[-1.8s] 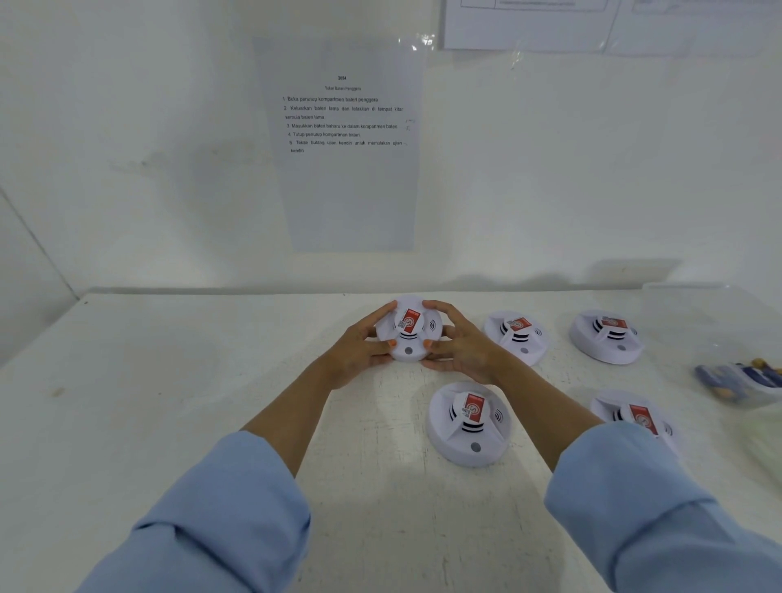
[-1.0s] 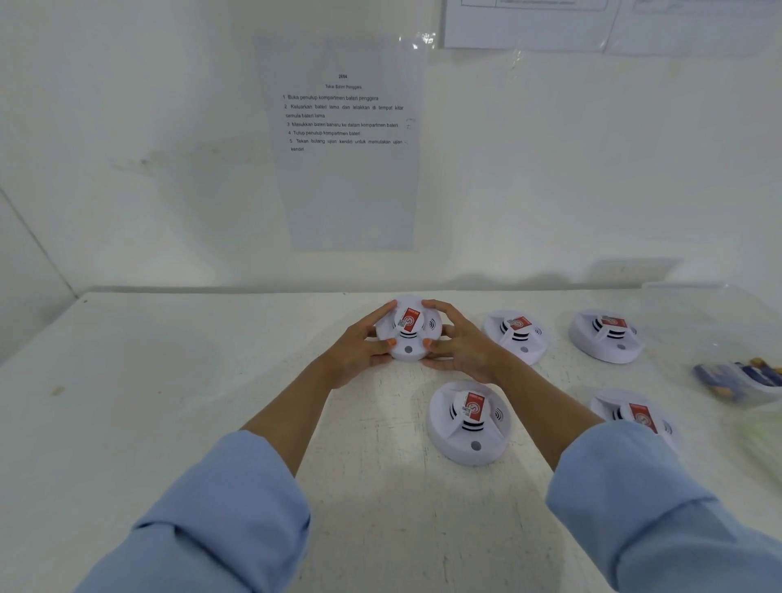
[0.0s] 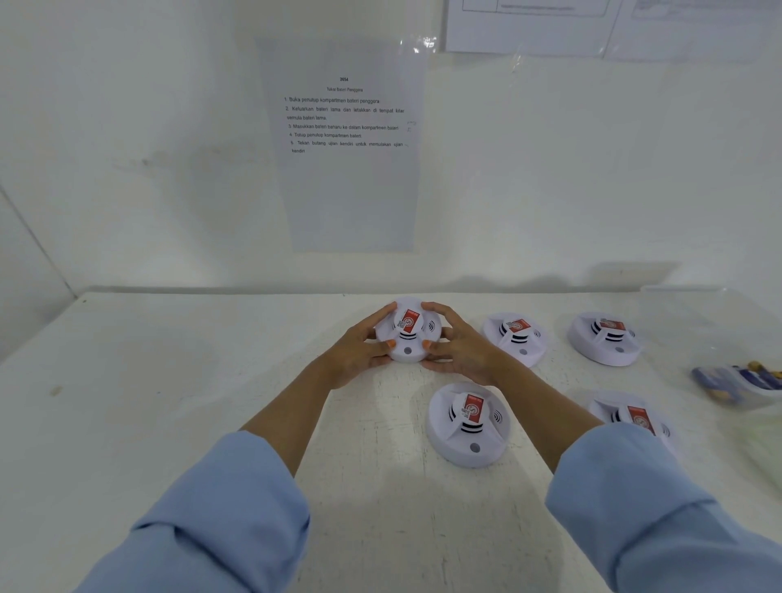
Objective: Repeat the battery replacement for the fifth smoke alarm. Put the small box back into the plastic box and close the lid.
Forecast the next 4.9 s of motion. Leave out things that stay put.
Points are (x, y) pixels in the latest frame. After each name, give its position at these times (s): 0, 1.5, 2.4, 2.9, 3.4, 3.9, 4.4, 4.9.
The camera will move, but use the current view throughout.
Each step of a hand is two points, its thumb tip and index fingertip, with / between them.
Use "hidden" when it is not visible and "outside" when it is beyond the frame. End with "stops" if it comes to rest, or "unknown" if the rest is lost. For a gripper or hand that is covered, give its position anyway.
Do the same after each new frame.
clear green-rimmed plastic lid: (765, 443) (765, 443) (765, 443) (765, 443) (765, 443) (772, 447) outside (778, 295)
left hand: (398, 345)/(397, 308) (390, 306)/(389, 285) (569, 317)/(560, 296) (694, 338)/(678, 320) (731, 417)/(741, 405) (740, 453)/(767, 461) outside (743, 295)/(756, 306)
right hand: (419, 348)/(417, 311) (435, 316)/(437, 292) (610, 320)/(593, 301) (733, 338)/(706, 317) outside outside outside outside

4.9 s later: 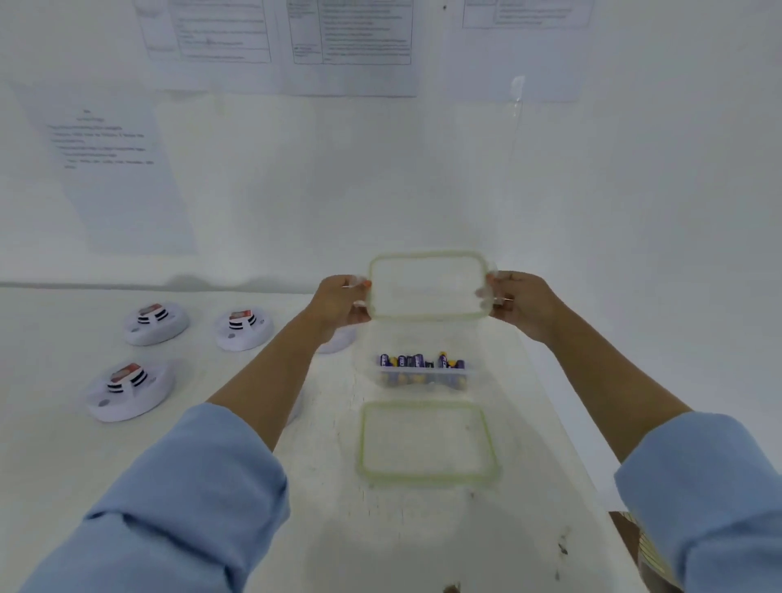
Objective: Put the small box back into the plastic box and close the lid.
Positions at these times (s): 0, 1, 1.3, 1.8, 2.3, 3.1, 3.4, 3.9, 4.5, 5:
clear green-rimmed plastic lid: (429, 286) (418, 296) (417, 296) (416, 295) (425, 296) (415, 296) stops
left hand: (370, 283)/(370, 290) (382, 293)/(363, 287) (381, 294)/(363, 286) (380, 292)/(370, 291) (395, 293)/(398, 272) (408, 312)/(407, 280) (408, 312)/(406, 281) (406, 291)/(405, 275) (397, 331)/(395, 311) (351, 401)/(381, 384)
right hand: (484, 283)/(489, 282) (456, 290)/(466, 290) (456, 292)/(462, 295) (458, 287)/(470, 280) (460, 290)/(454, 272) (409, 281)/(415, 274) (408, 279)/(415, 274) (425, 281)/(419, 269) (440, 332)/(432, 316) (515, 428)/(467, 397)

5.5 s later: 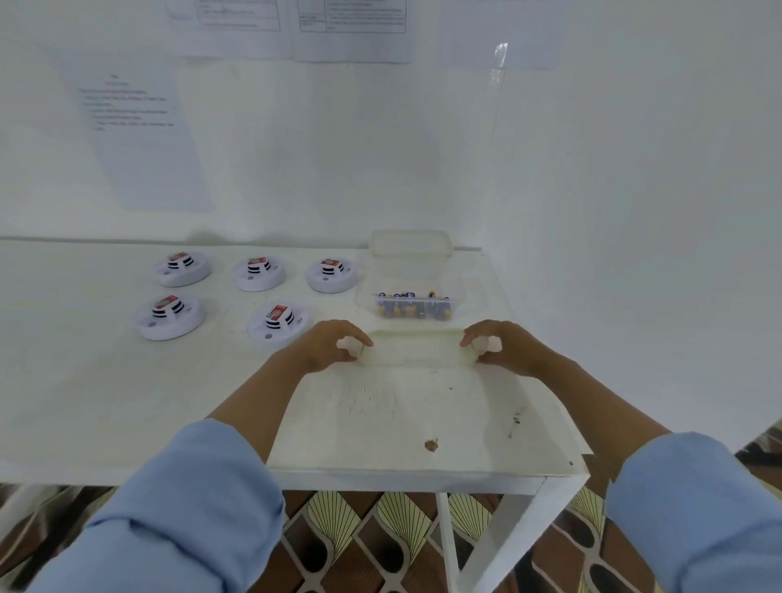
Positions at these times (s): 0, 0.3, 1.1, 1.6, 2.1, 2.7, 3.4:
clear green-rimmed plastic lid: (418, 347) (421, 297) (417, 286) (417, 285) (415, 284) (420, 280) (418, 292)
left hand: (354, 359)/(368, 347) (367, 291)/(367, 291) (375, 272)/(372, 272) (375, 270)/(368, 267) (385, 282)/(372, 272) (405, 271)/(401, 248) (412, 307)/(413, 269)
right hand: (475, 362)/(464, 349) (468, 287)/(471, 280) (455, 279)/(457, 283) (455, 275)/(462, 283) (448, 276)/(463, 261) (447, 267)/(441, 243) (417, 266)/(418, 262)

